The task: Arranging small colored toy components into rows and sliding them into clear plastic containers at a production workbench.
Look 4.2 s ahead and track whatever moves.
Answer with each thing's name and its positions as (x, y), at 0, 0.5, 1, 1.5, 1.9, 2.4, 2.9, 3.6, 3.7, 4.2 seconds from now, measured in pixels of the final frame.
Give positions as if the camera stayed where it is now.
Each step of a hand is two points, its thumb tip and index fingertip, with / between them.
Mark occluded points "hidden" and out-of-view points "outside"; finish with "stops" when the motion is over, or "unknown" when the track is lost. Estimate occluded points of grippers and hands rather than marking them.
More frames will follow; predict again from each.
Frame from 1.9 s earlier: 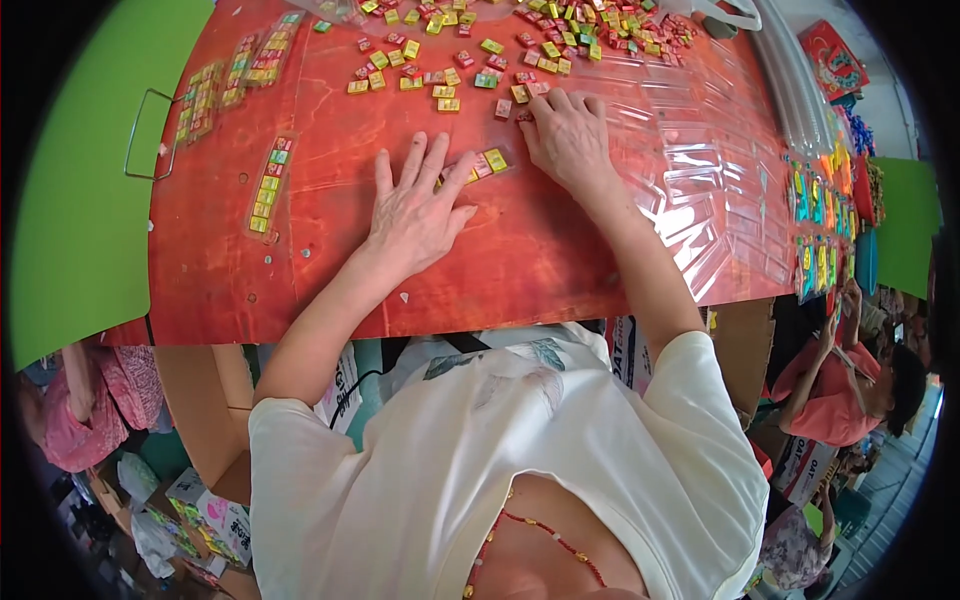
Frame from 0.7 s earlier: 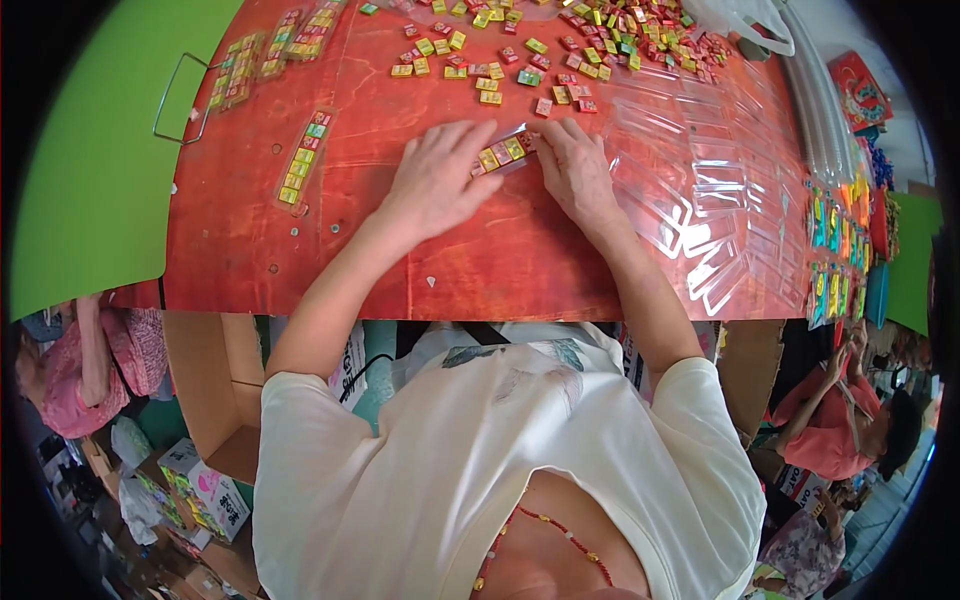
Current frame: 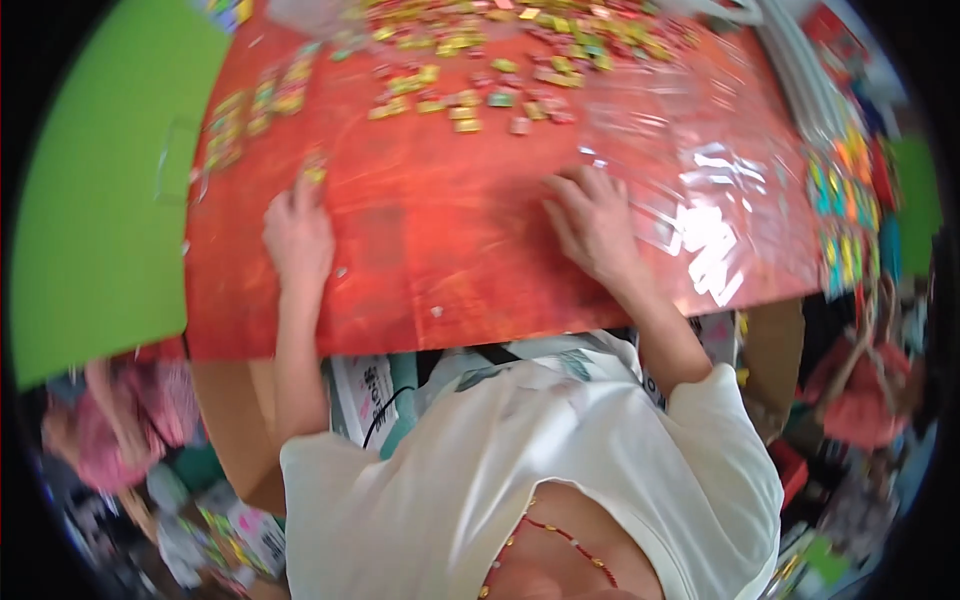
long clear plastic tray: hidden (590, 162) (517, 182) (502, 178) stops
long clear plastic tray: hidden (600, 204) (521, 220) stops
long clear plastic tray: hidden (602, 230) (536, 252) stops
small green block: (499, 99) (499, 99) (499, 99) (508, 102) (518, 120) hidden hidden (521, 132) (521, 132) hidden
small yellow block: (466, 124) (466, 124) (466, 124) (466, 124) (466, 124) (476, 142) (465, 137) hidden hidden hidden
small yellow block: (462, 112) (462, 112) (462, 112) (462, 112) (462, 112) (478, 130) (477, 127) hidden hidden hidden
left hand: (321, 202)/(311, 168) (474, 199)/(482, 148) (460, 148)/(463, 116) (460, 132)/(464, 105) (444, 120)/(448, 104) (451, 161)/(437, 144) (422, 165)/(411, 130) (480, 157)/(461, 126) (501, 155)/(488, 123) (484, 119)/(464, 113)
right hand: (557, 206)/(557, 179) (566, 233)/(588, 190) (524, 182)/(526, 150) (515, 132)/(514, 116) (522, 128)/(524, 116) (481, 149)/(489, 129) (493, 138)/(477, 116) (534, 121)/(534, 103) (542, 129)/(542, 112) (524, 134)/(524, 118)

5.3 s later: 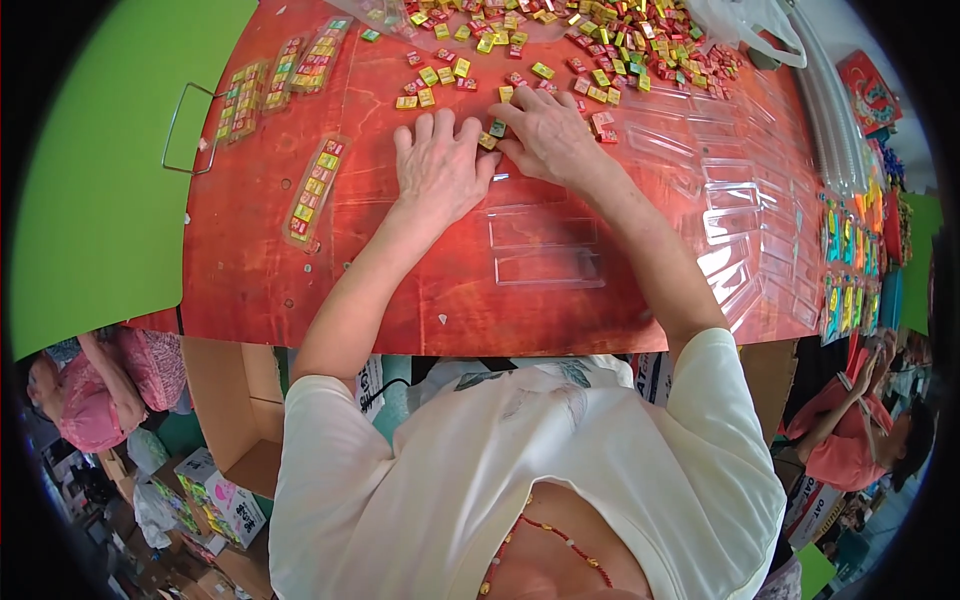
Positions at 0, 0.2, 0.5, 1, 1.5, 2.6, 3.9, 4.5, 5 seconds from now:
small green block: (497, 129) (496, 129) (499, 129) (498, 143) (487, 137) (492, 141) hidden hidden (520, 184)
left hand: (484, 158)/(469, 126) (476, 153)/(469, 122) (491, 148)/(486, 112) (500, 151)/(489, 124) (483, 151)/(471, 104) (477, 148)/(477, 124) (496, 215)/(466, 147) (458, 211)/(459, 170) (475, 210)/(470, 166)
right hand: (506, 140)/(495, 112) (511, 136)/(498, 112) (534, 150)/(527, 125) (522, 121)/(525, 104) (525, 128)/(516, 109) (517, 141)/(515, 117) (515, 211)/(497, 187) (507, 220)/(482, 203) (550, 191)/(538, 169)

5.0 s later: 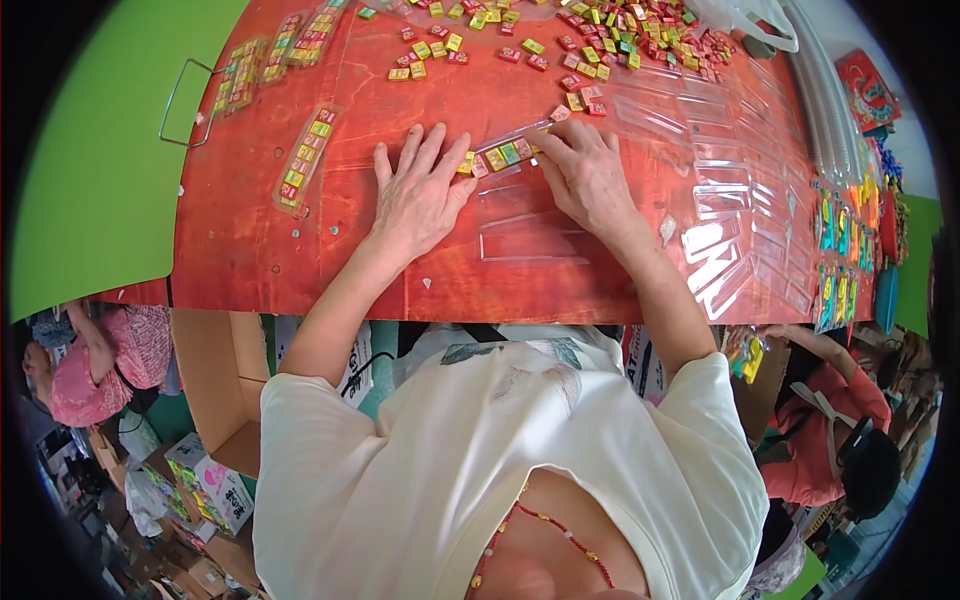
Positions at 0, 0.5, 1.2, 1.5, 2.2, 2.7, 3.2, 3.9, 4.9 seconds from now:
long clear plastic tray: (502, 154) (504, 151) (507, 149) (508, 142) (495, 140) (480, 143) (466, 148) (430, 145) (261, 166)
left hand: (465, 179)/(461, 136) (468, 176)/(461, 144) (476, 178)/(472, 139) (467, 170)/(464, 132) (503, 161)/(502, 119) (486, 160)/(478, 133) (472, 164)/(463, 136) (449, 155)/(440, 129) (285, 159)/(252, 137)
right hand: (539, 160)/(527, 138) (506, 186)/(487, 162) (533, 165)/(519, 140) (551, 151)/(537, 130) (556, 141)/(539, 119) (525, 139)/(519, 117) (503, 139)/(503, 127) (511, 131)/(513, 114) (565, 174)/(561, 148)

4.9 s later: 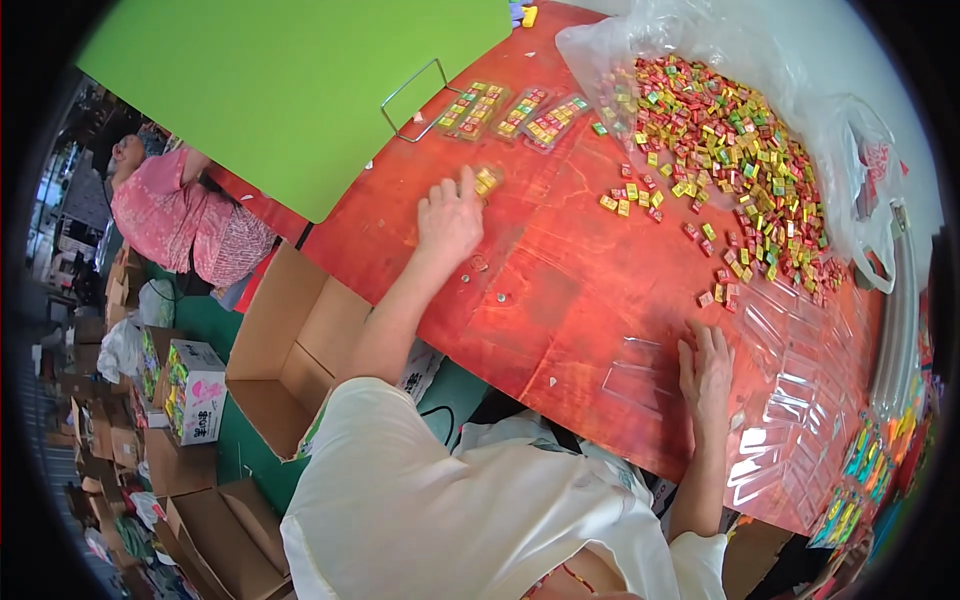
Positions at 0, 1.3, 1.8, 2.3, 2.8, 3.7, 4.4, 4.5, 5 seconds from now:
long clear plastic tray: (463, 199) (421, 163) stops
long clear plastic tray: hidden (756, 323) (719, 269) stops
small yellow block: hidden hidden (649, 253) (649, 253) (631, 259) (594, 253) hidden hidden hidden
left hand: (477, 205)/(461, 168) (703, 296)/(727, 285) (632, 218)/(647, 193) (603, 240)/(625, 223) (587, 250)/(603, 233) (579, 258)/(579, 244) (614, 283)/(624, 246) (620, 284)/(630, 252) (616, 277)/(623, 252)
right hand: (686, 344)/(693, 323) (696, 338)/(711, 320) (696, 279)/(704, 265) (664, 277)/(662, 255) (629, 272)/(633, 252) (619, 279)/(627, 265) (647, 290)/(652, 260) (647, 288)/(653, 259) (657, 286)/(661, 261)

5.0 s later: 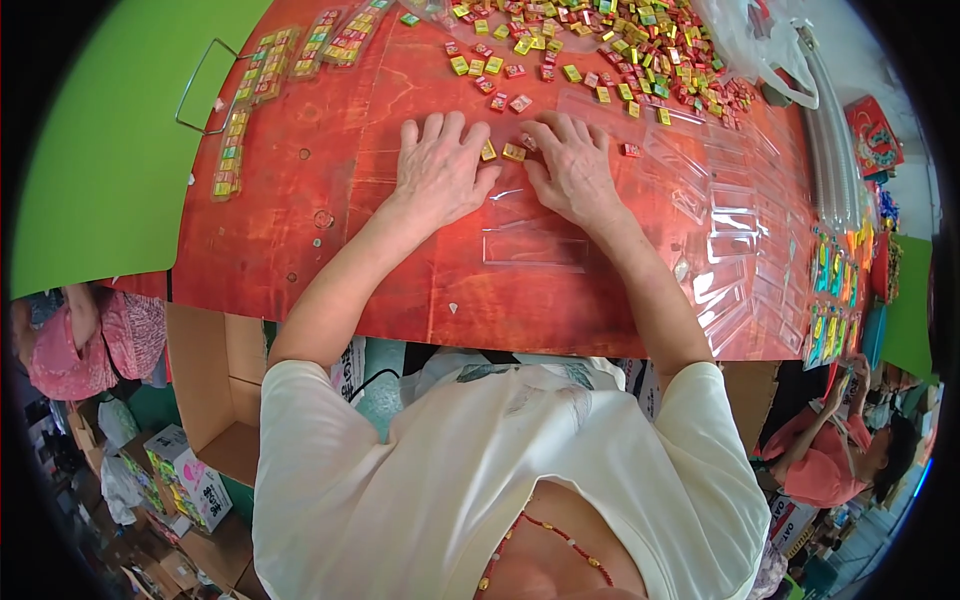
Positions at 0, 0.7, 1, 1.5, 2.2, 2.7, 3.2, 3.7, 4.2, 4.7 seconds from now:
small yellow block: (514, 151) (514, 151) (514, 152) (513, 153) (503, 137) (456, 159) (466, 143) (464, 144) (465, 142) (526, 186)
small red block: hidden (519, 124) (495, 132) (475, 146) (469, 144) (424, 157) (436, 152) (434, 150) hidden hidden
left hand: (481, 166)/(478, 137) (468, 170)/(469, 141) (467, 168)/(465, 138) (473, 161)/(468, 138) (468, 156)/(464, 116) (417, 185)/(414, 132) (427, 181)/(416, 129) (434, 171)/(429, 122) (458, 160)/(460, 129) (517, 201)/(521, 175)
right hand: (532, 158)/(527, 130) (524, 128)/(522, 114) (497, 138)/(502, 121) (505, 123)/(503, 106) (509, 147)/(525, 141) (473, 173)/(462, 133) (477, 158)/(463, 123) (513, 162)/(504, 118) (496, 150)/(486, 122) (556, 193)/(552, 166)

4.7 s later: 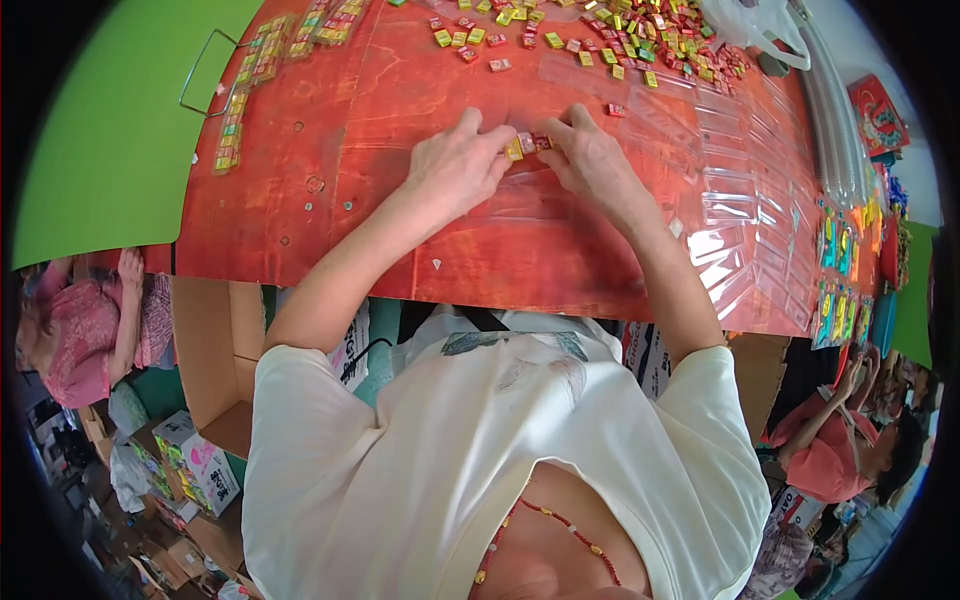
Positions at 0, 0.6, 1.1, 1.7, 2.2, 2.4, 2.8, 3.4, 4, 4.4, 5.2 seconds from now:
long clear plastic tray: (521, 154) (528, 159) (511, 161) (526, 155) (545, 154) (544, 149) (538, 153) (475, 135) (443, 115) (440, 121) (433, 118)
left hand: (503, 162)/(508, 137) (483, 172)/(480, 126) (491, 183)/(484, 133) (481, 172)/(476, 135) (580, 153)/(571, 120) (569, 158)/(561, 109) (548, 166)/(549, 114) (497, 147)/(488, 99) (453, 130)/(433, 88) (453, 133)/(433, 86) (445, 134)/(441, 105)
right hand: (543, 154)/(538, 128) (573, 159)/(567, 134) (545, 170)/(530, 142) (581, 158)/(581, 145) (598, 158)/(598, 147) (604, 160)/(605, 149) (572, 163)/(574, 143) (540, 129)/(548, 119) (473, 93)/(487, 87) (460, 110)/(475, 95) (458, 111)/(475, 101)

